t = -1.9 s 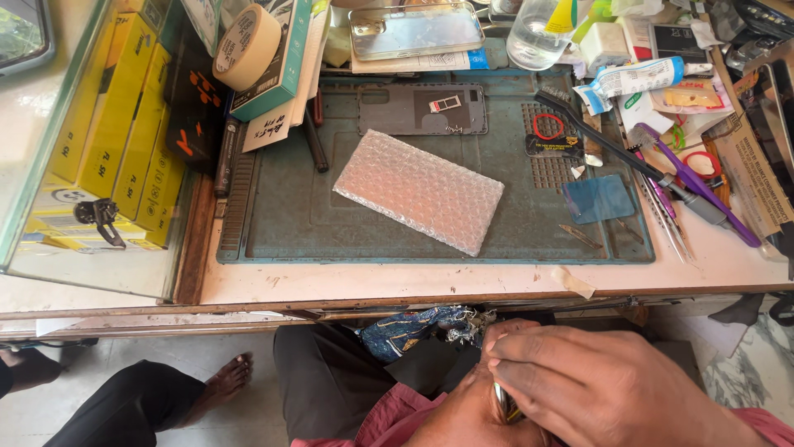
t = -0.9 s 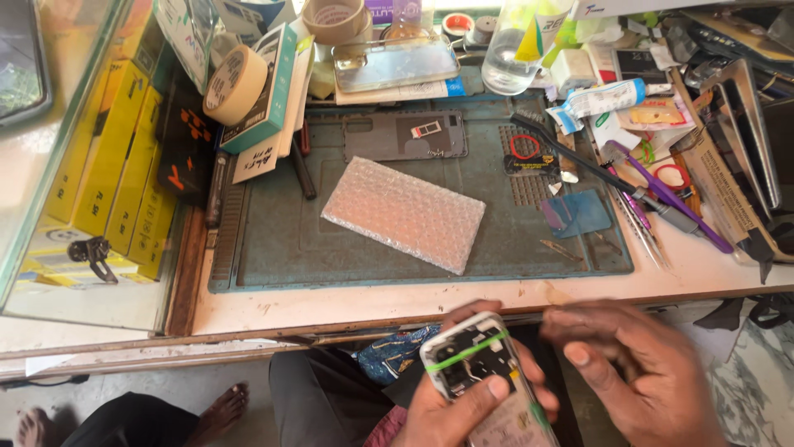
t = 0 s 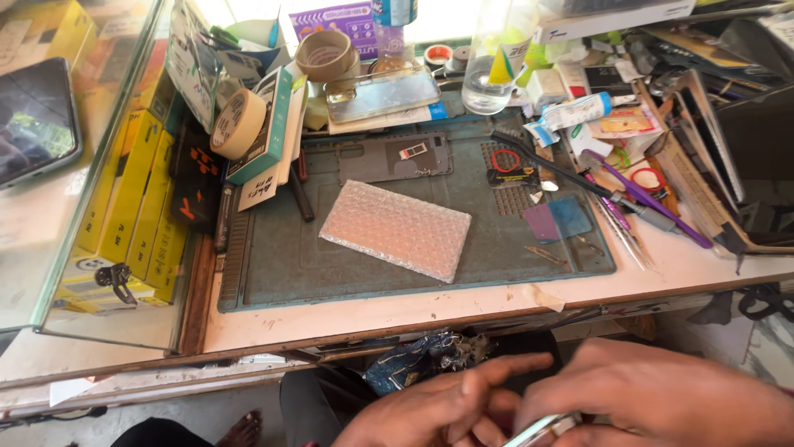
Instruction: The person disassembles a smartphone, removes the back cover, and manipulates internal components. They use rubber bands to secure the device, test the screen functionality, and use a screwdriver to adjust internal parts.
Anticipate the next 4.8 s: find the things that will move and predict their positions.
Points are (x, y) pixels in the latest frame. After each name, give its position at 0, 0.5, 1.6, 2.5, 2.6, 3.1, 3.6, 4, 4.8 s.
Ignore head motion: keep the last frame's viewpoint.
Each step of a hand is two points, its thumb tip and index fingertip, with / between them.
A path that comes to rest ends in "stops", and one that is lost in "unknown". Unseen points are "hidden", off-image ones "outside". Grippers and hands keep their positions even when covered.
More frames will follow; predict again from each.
smartphone without back cover: (536, 433) (480, 401) (474, 411) (453, 403) (443, 408) (486, 438) (480, 418) (463, 428) (456, 428)
red rubber band: (505, 160) (505, 160) hidden (483, 405) (487, 374) (531, 408) (483, 412) (467, 404) (513, 398)
left hand: (468, 374)/(538, 367) (484, 399)/(512, 363) (480, 402)/(507, 360) (470, 396)/(471, 353) (460, 399)/(477, 350) (493, 439)/(506, 387) (481, 434)/(480, 395) (480, 418)/(490, 389) (466, 422)/(492, 380)
right hand: outside/(539, 429) (510, 331)/(498, 309) (513, 350)/(512, 351) (537, 416)/(536, 405) (558, 383)/(570, 375) (695, 326)/(547, 298) outside (507, 410)/(512, 400) (613, 344)/(635, 378)

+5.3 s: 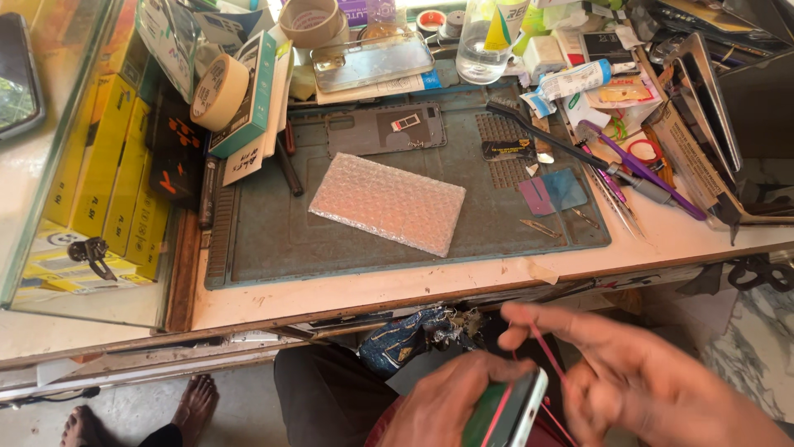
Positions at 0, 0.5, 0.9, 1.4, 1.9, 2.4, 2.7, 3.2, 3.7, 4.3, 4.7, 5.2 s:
smartphone without back cover: (506, 413) (482, 388) (479, 388) (474, 394) (469, 401) (478, 383) (476, 388) (473, 389) (467, 384) (479, 400) (481, 397) (507, 410)
red rubber band: (543, 360) (480, 388) (477, 381) (477, 375) (471, 371) (478, 371) (474, 386) (470, 386) (466, 377) (478, 371) (483, 359) (522, 402)
left hand: (511, 417)/(507, 373) (486, 411)/(487, 364) (500, 393)/(507, 364) (493, 384)/(490, 351) (478, 381)/(498, 347) (499, 391)/(499, 334) (524, 413)/(487, 322) (512, 407)/(493, 328) (493, 382)/(480, 320) (493, 388)/(494, 328) (449, 355)/(508, 333) (436, 363)/(533, 345)
right hand: (587, 382)/(528, 329) (520, 425)/(511, 412) (509, 388)/(509, 373) (512, 382)/(506, 332) (515, 375)/(494, 334) (513, 369)/(496, 326) (483, 400)/(474, 355) (481, 391)/(472, 356) (479, 377)/(461, 333) (513, 361)/(498, 320) (527, 368)/(506, 319) (566, 389)/(547, 364)

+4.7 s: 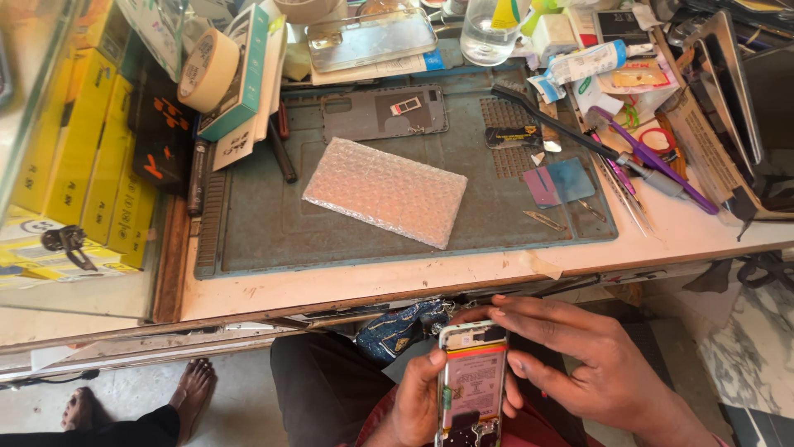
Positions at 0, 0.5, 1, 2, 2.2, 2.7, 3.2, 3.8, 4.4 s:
smartphone without back cover: (471, 390) (497, 405) (453, 343) (427, 347) (432, 343) (437, 337) (432, 321) (439, 326) (427, 307)
red rubber band: (474, 351) (513, 397) (516, 407) hidden hidden (459, 399) (455, 375) (458, 381) (456, 357)
left hand: (439, 347)/(501, 324) (425, 359)/(525, 338) (328, 286)/(423, 240) (325, 284)/(413, 266) (334, 280)/(425, 266) (343, 271)/(438, 254) (341, 248)/(436, 228) (332, 251)/(455, 228) (322, 250)/(421, 213)
right hand: (519, 362)/(499, 312) (557, 384)/(539, 359) (560, 402)/(553, 385) (469, 396)/(477, 333) (471, 395)/(477, 328) (477, 387)/(479, 317) (479, 369)/(473, 296) (492, 315)/(447, 297) (427, 393)/(459, 275)

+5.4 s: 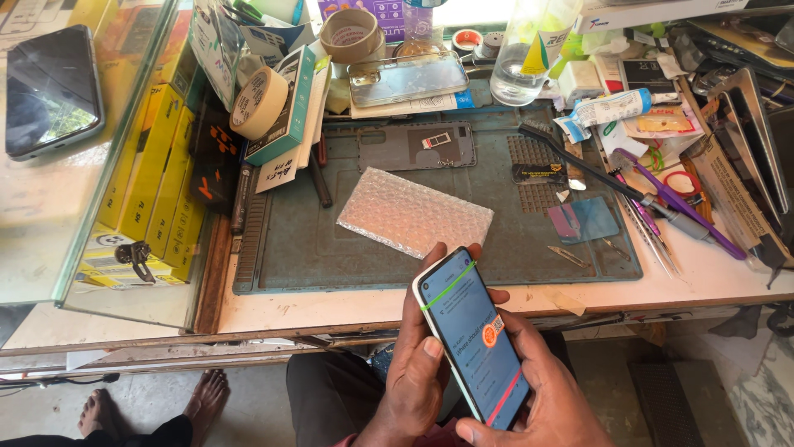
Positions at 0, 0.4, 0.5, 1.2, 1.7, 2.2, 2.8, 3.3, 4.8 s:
smartphone without back cover: (473, 340) (477, 339) (479, 339) (478, 347) (478, 348) (472, 353) (468, 353) (465, 354) (444, 349)
red rubber band: (504, 397) (507, 399) (511, 397) (509, 406) (511, 408) (509, 409) (507, 409) (504, 413) (474, 401)
left hand: (438, 338)/(440, 249) (444, 341)/(440, 246) (451, 350)/(442, 245) (454, 371)/(440, 252) (456, 377)/(443, 254) (453, 382)/(438, 256) (433, 376)/(435, 256) (438, 371)/(431, 258) (335, 305)/(424, 244)
right hand: (469, 422)/(483, 309) (477, 418)/(485, 311) (482, 418)/(484, 311) (477, 423)/(485, 314) (474, 430)/(491, 318) (465, 432)/(485, 313) (464, 434)/(484, 317) (464, 433)/(482, 317) (487, 424)/(479, 322)

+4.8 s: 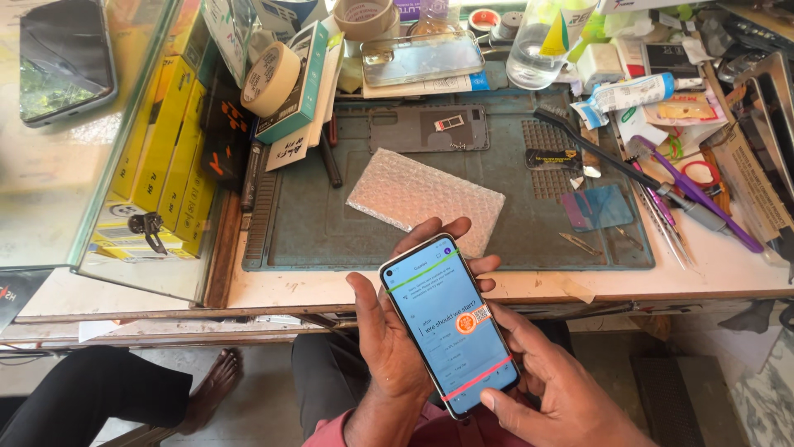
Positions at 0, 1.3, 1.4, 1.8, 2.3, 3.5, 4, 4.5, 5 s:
smartphone without back cover: (449, 327) (452, 330) (452, 332) (452, 338) (455, 332) (461, 189) (439, 209) (448, 211) (448, 211)
red rubber band: (478, 379) (479, 384) (478, 388) (468, 400) (481, 390) (513, 210) (495, 227) (497, 213) (497, 213)
gray precision screwdriver: (696, 210) (696, 210) (696, 210) (696, 210) (696, 210) (696, 210) (696, 210) (696, 210) (677, 197)
pink bubble wrap pouch: (426, 200) (426, 200) (426, 200) (426, 200) (426, 200) (436, 228) (433, 230) (460, 235) (460, 235)
left hand: (342, 278)/(434, 220) (360, 268)/(441, 223) (363, 268)/(440, 224) (365, 271)/(441, 238) (367, 269)/(445, 230) (400, 253)/(369, 208) (404, 253)/(361, 185) (402, 256)/(369, 202) (432, 265)/(387, 186)
right hand: (489, 401)/(485, 303) (500, 385)/(492, 305) (494, 379)/(497, 306) (493, 383)/(491, 312) (541, 349)/(478, 317) (473, 240)/(468, 156) (457, 249)/(458, 183) (686, 187)/(685, 149) (679, 215)/(678, 194)

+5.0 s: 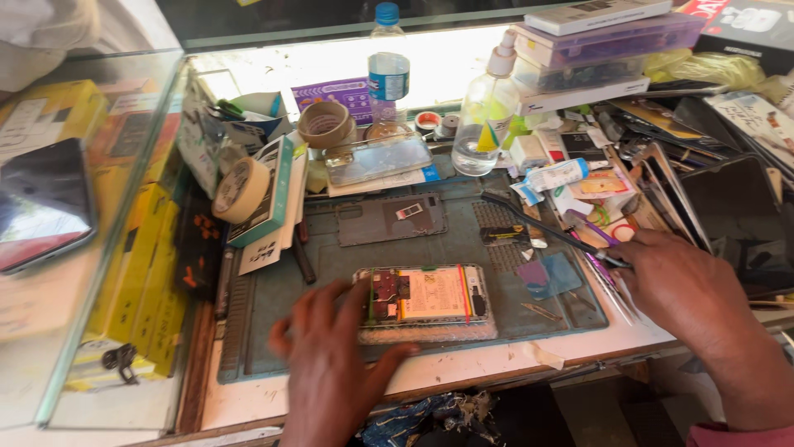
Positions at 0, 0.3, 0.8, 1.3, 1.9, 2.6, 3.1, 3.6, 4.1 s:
gray precision screwdriver: (617, 260) (617, 261) (632, 255) (596, 167) (458, 166) (469, 166) (468, 194) (449, 224) (431, 251)
left hand: (414, 349)/(364, 278) (462, 358)/(426, 260) (472, 367)/(432, 279) (489, 365)/(426, 274) (491, 359)/(421, 280) (488, 353)/(421, 279) (481, 345)/(420, 280) (440, 325)/(409, 280) (422, 321)/(416, 308)
right hand: (621, 275)/(617, 256) (622, 280)/(626, 256) (629, 265)/(639, 246) (598, 165)/(613, 134) (453, 184)/(454, 137) (463, 179)/(474, 133) (466, 201)/(466, 147) (451, 229)/(441, 179) (435, 260)/(421, 210)

